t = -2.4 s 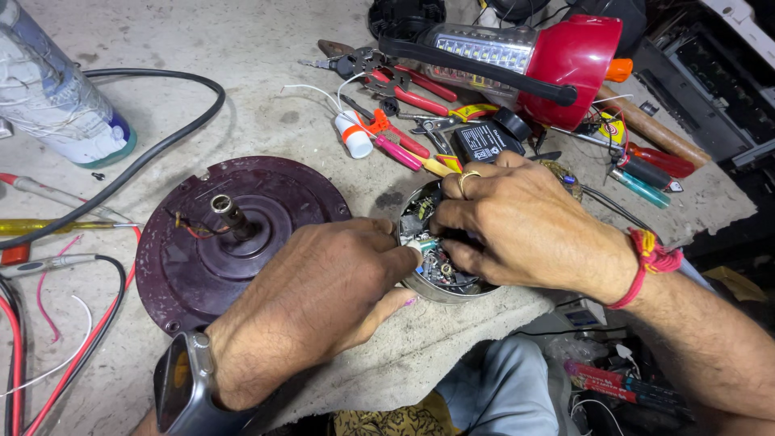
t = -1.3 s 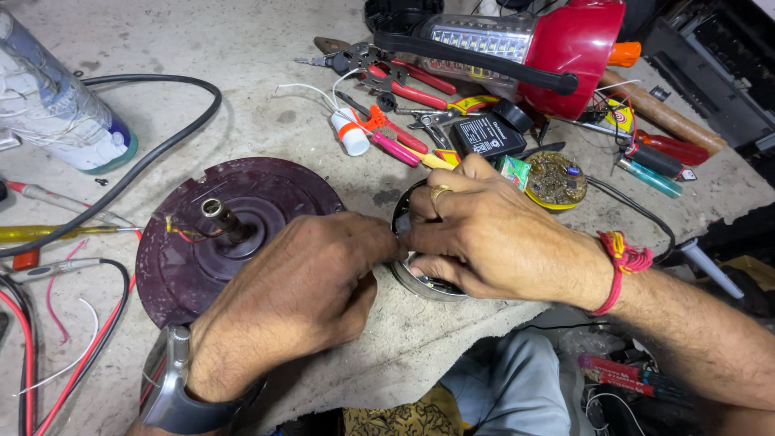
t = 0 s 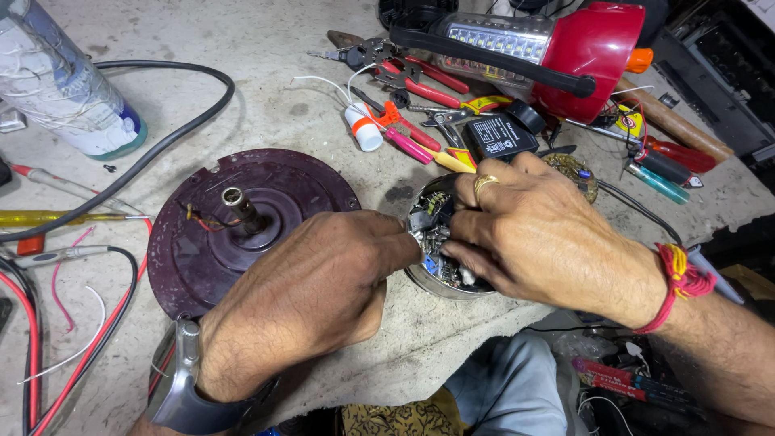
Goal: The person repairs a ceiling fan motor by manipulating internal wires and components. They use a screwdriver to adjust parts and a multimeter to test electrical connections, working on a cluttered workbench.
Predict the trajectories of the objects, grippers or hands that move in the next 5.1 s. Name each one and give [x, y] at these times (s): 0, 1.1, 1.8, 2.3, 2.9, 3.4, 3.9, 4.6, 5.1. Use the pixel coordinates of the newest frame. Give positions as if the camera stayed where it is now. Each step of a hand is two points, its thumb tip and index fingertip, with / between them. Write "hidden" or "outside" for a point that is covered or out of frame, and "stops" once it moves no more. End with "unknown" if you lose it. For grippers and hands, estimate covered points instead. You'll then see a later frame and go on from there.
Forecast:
round metal tin of small parts: [453, 240] [449, 241] [458, 245] [447, 222] [242, 16] hidden hidden hidden hidden
small blue lubricant spray can: hidden hidden hidden hidden hidden hidden [572, 289] [574, 316] [500, 305]
left hand: [369, 288]/[411, 260] [125, 109]/[138, 81] [253, 198]/[252, 189] [278, 219]/[239, 165] [270, 225]/[224, 138] unknown
right hand: [457, 263]/[467, 239] [447, 225]/[453, 207] [461, 260]/[466, 194] [436, 274]/[469, 151] [238, 51]/outside [456, 264]/[468, 219] [566, 298]/[576, 298] [564, 342]/[583, 326] [491, 310]/[507, 300]

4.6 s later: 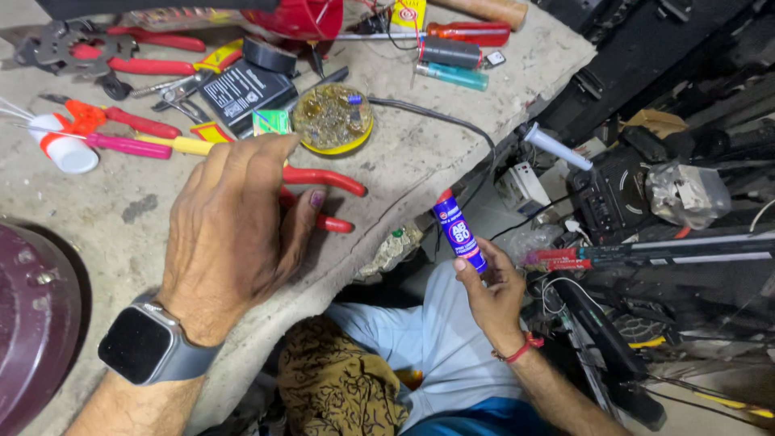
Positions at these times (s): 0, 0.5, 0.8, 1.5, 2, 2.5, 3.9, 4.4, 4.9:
small blue lubricant spray can: [460, 233] [391, 251] hidden hidden hidden hidden hidden hidden hidden
left hand: [311, 197]/[287, 139] [305, 199]/[287, 134] [304, 196]/[283, 134] [312, 182]/[285, 122] [310, 186]/[280, 123] [306, 200]/[281, 131] [272, 207]/[231, 146] unknown
right hand: [456, 262]/[472, 238] [382, 259]/[397, 243] [368, 253]/[375, 241] [438, 193]/[443, 184] [411, 260]/[413, 256] [443, 226]/[442, 213] [464, 187]/[450, 172] [460, 204]/[447, 189] [473, 202]/[457, 190]

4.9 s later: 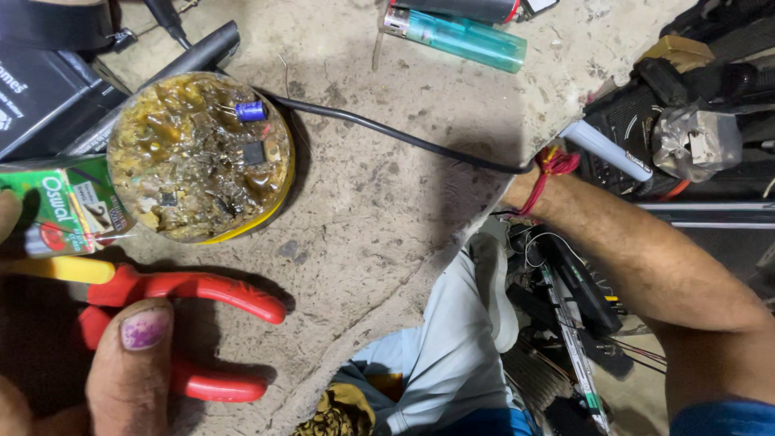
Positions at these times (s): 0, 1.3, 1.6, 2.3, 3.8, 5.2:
right hand: [463, 170]/[444, 154] [461, 190]/[450, 167] [449, 193]/[437, 171] [452, 187]/[440, 166] [418, 180]/[409, 154] [448, 284]/[441, 262]

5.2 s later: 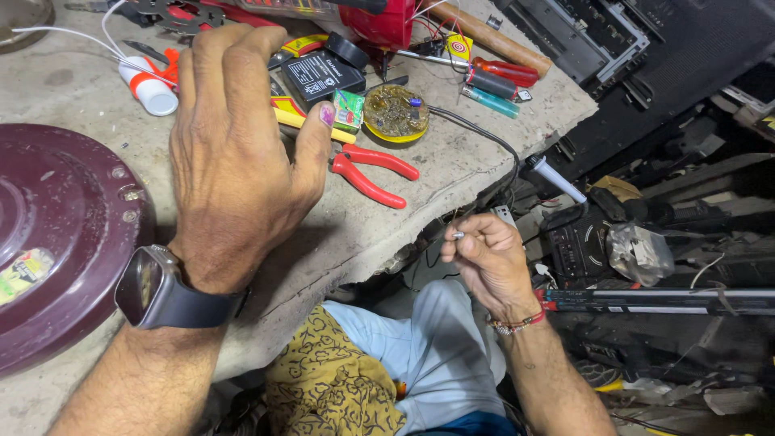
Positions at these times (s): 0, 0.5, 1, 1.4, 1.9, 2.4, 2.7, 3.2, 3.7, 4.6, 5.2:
small metal screw: [458, 235] [340, 185] outside outside outside outside outside [5, 191] hidden hidden outside
long screwdriver with red handle: [466, 64] [466, 64] [466, 64] [466, 64] [466, 64] [466, 64] [466, 64] [466, 64] [466, 64] [494, 60] [476, 153]
left hand: [322, 114]/[279, 35] outside outside outside outside outside [18, 209]/[12, 168] [31, 205]/[17, 157] [21, 208]/outside [26, 183]/outside [37, 198]/outside
right hand: [470, 242]/[466, 230] [357, 196]/[355, 181] [58, 183]/[45, 160] [55, 182]/[46, 164] [38, 187]/[24, 168] [33, 190]/[47, 173] [34, 206]/[35, 166] [352, 159]/[365, 134] [422, 113]/[430, 106] [498, 99]/[497, 86] [462, 208]/[471, 176]

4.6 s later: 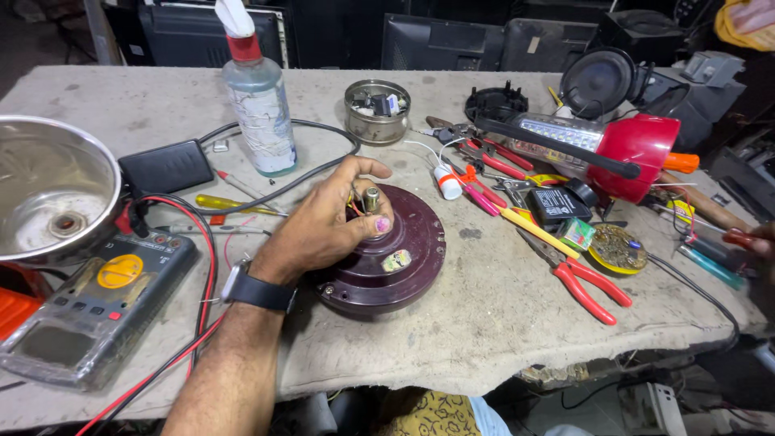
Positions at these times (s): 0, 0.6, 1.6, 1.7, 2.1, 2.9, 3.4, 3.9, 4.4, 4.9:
long screwdriver with red handle: [717, 233] [698, 316] [528, 276] [490, 314] [484, 346] outside outside [496, 431] [516, 298] [474, 280]
left hand: [384, 224]/[383, 176] [383, 233]/[389, 187] [350, 193]/[299, 122] [344, 310]/[362, 241] [298, 343]/[323, 352] [443, 435]/[421, 426] outside [450, 417]/[454, 401] [367, 126]/[382, 120] [378, 182]/[381, 206]
right hand: [714, 270]/[714, 257] [664, 364]/[685, 336] [550, 331]/[527, 305] [517, 372]/[480, 348] outside outside outside outside [555, 348]/[565, 306] [508, 324]/[515, 287]

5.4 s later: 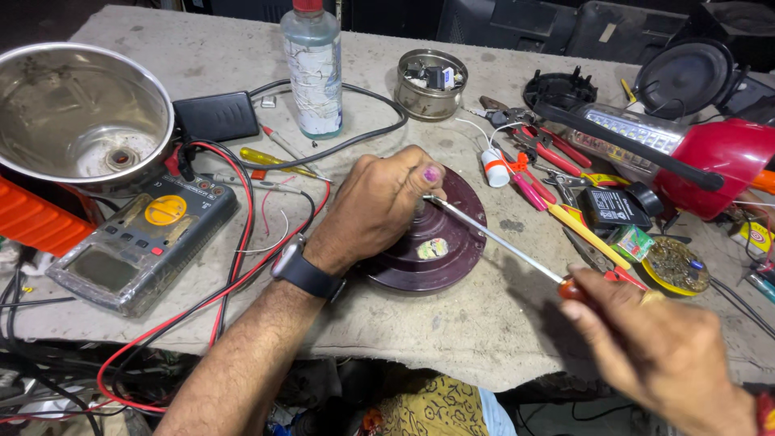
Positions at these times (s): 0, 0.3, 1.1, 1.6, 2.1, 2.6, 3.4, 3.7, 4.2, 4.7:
long screwdriver with red handle: [533, 263] [541, 257] [533, 277] [524, 280] [519, 279] [518, 282] [533, 278] [533, 271] [528, 270] [527, 259]
left hand: [438, 165]/[432, 185] [439, 166]/[434, 189] [441, 174]/[433, 186] [439, 177]/[433, 186] [436, 176]/[431, 184] [436, 174]/[433, 181] [435, 170]/[433, 180] [432, 164]/[430, 178] [433, 159]/[434, 173] [415, 146]/[435, 150]
right hand: [576, 307]/[582, 264] [579, 294]/[578, 261] [567, 341]/[572, 299] [555, 323]/[564, 290] [569, 322]/[552, 312] [559, 310]/[551, 307] [568, 303]/[558, 311] [560, 299]/[562, 298] [564, 291]/[560, 303] [561, 295]/[572, 285]

